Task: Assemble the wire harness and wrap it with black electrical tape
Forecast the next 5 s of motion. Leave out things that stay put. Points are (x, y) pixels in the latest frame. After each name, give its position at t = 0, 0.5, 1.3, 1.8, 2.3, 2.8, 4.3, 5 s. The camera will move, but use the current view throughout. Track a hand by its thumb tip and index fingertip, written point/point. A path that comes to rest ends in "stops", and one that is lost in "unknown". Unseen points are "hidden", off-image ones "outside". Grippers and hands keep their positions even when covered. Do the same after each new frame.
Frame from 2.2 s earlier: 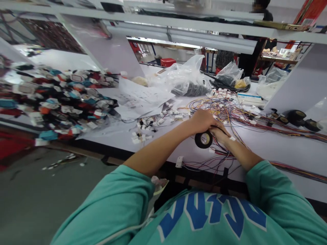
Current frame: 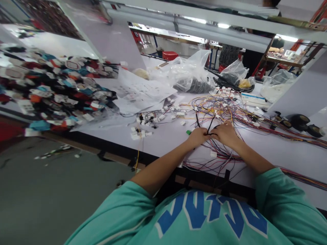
black electrical tape roll: (216, 129) (215, 123) (262, 128) (271, 128) (270, 130) (275, 134) stops
left hand: (210, 136)/(206, 140) (207, 134)/(206, 137) (207, 134)/(207, 136) (204, 128)/(202, 134) (188, 137)/(187, 135) (190, 126)/(188, 125) (202, 124)/(202, 121) (211, 109)/(213, 117)
right hand: (211, 135)/(212, 135) (210, 132)/(209, 133) (259, 127)/(259, 127) (266, 132)/(276, 122) (266, 127)/(272, 123) (224, 120)/(224, 121) (213, 124)/(212, 127) (212, 128)/(215, 132)

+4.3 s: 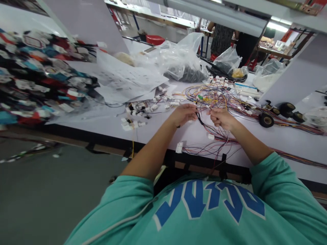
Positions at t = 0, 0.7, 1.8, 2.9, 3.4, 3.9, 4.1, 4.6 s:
black electrical tape roll: (266, 120) (266, 120) (266, 120) (265, 121) (261, 122) (234, 113) (222, 113) (218, 114)
multicolored wire harness: (211, 129) (214, 129) (219, 125) (219, 125) (216, 123) stops
left hand: (198, 112)/(198, 109) (207, 96)/(209, 104) (221, 112)/(219, 113) (215, 112)/(212, 113) (214, 112)/(211, 114) (214, 113)/(211, 113) (215, 112)/(211, 112) (212, 114)/(211, 111)
right hand: (209, 112)/(209, 115) (208, 115)/(211, 119) (224, 102)/(223, 108) (268, 128)/(268, 123) (261, 126)/(259, 120) (235, 120)/(231, 113) (226, 119)/(222, 112) (222, 119)/(216, 114)

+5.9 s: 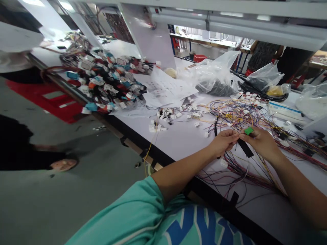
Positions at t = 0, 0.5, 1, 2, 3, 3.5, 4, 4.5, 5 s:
black electrical tape roll: (245, 148) hidden hidden (240, 145) (232, 125) (229, 127) (238, 144) (235, 125) (230, 128)
multicolored wire harness: (235, 152) (231, 159) (234, 158) (238, 156) (237, 152) (239, 154) (239, 155) (236, 149) (235, 150)
left hand: (243, 134)/(236, 139) (232, 133)/(228, 136) unknown
right hand: (241, 135)/(243, 138) (192, 118)/(184, 105) (202, 119)/(196, 113) (238, 138)/(236, 136) (240, 131)/(243, 137) (238, 130)/(242, 133) (240, 132)/(245, 136) (241, 131)/(243, 134) (239, 132)/(241, 136)

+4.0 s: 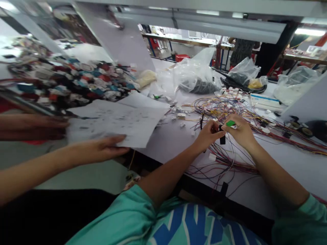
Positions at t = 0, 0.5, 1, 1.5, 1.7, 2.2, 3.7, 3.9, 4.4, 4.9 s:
black electrical tape roll: (222, 136) (218, 119) (212, 122) (227, 136) (224, 137) (222, 132) (225, 132) (223, 139) (218, 130) hidden
left hand: (226, 132)/(218, 129) (227, 130)/(219, 127) (223, 125)/(222, 128) (230, 134)/(224, 129) (230, 135)/(221, 130) (225, 130)/(219, 129) (230, 141)/(222, 132) (226, 133)/(218, 132) (218, 124)/(214, 132) unknown
right hand: (222, 125)/(227, 128) (224, 124)/(227, 127) (222, 125)/(225, 129) (224, 125)/(229, 127) (223, 126)/(227, 128) (222, 125)/(225, 126) (225, 126)/(229, 128) (221, 127)/(225, 129) (219, 132)/(215, 129) (213, 134)/(212, 134)

